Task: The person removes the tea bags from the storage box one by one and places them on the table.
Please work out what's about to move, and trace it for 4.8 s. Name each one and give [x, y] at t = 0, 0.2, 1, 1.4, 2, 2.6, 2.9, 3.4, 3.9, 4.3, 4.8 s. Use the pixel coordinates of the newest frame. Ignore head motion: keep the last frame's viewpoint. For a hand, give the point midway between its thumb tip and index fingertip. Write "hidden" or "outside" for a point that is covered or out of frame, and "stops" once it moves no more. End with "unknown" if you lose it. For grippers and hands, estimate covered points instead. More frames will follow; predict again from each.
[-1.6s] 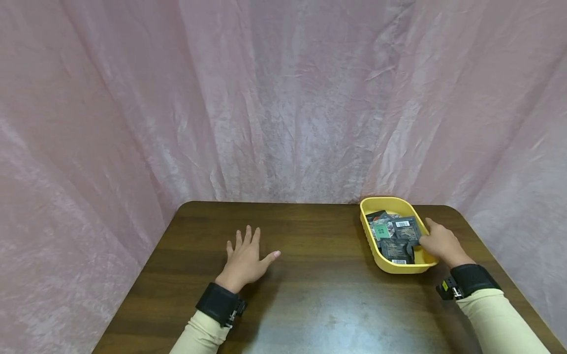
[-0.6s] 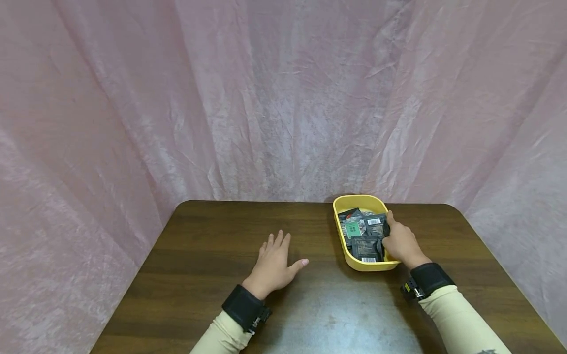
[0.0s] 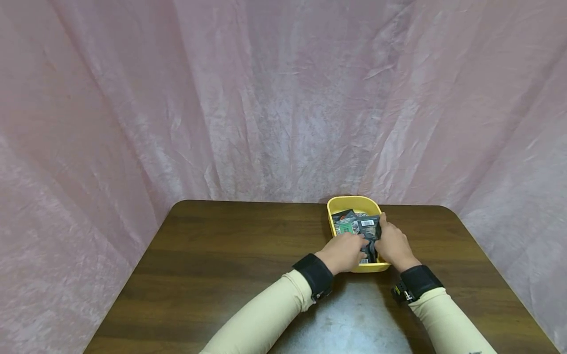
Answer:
black tea bag with barcode: [367, 254] [368, 254] hidden hidden hidden hidden hidden hidden hidden hidden [217, 220]
left hand: [362, 249] [365, 252] [359, 246] [362, 244] [359, 244] [357, 243] [359, 237] [308, 208] [250, 215] [226, 217] [215, 220]

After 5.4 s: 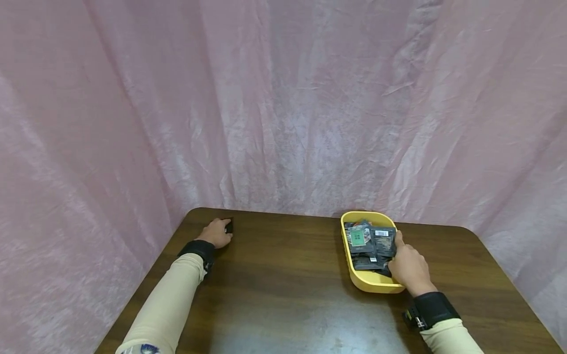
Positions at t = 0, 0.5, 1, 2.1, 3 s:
left hand: [229, 226] [226, 226] [227, 226] [227, 225] [273, 214]

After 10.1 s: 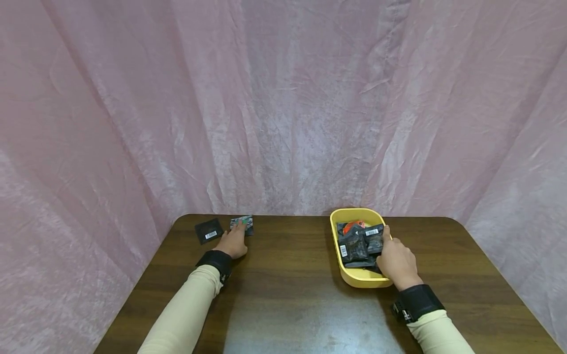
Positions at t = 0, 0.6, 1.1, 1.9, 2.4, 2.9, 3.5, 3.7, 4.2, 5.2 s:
black and red tea bag: [353, 248] [353, 248] [353, 248] [353, 248] [358, 247] [359, 245] [359, 245] [358, 246] [360, 248] [345, 231]
left hand: [242, 234] [242, 235] [264, 230] [342, 240] [352, 251] [353, 254] [354, 254] [356, 255] [358, 252] [341, 236]

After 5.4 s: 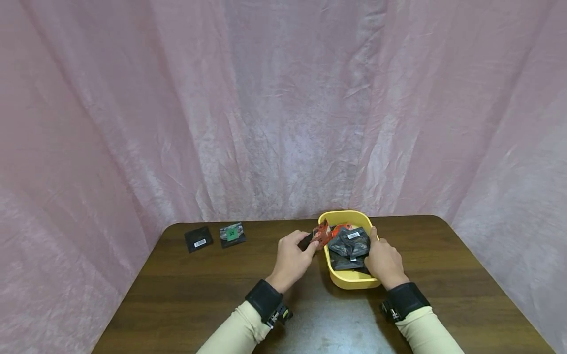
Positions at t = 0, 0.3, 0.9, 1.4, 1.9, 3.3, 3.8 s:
black and red tea bag: [315, 237] [283, 242] [267, 240] [267, 241] [264, 236] stops
left hand: [313, 242] [281, 244] [260, 248] [264, 252] [270, 242] [281, 236] [325, 233]

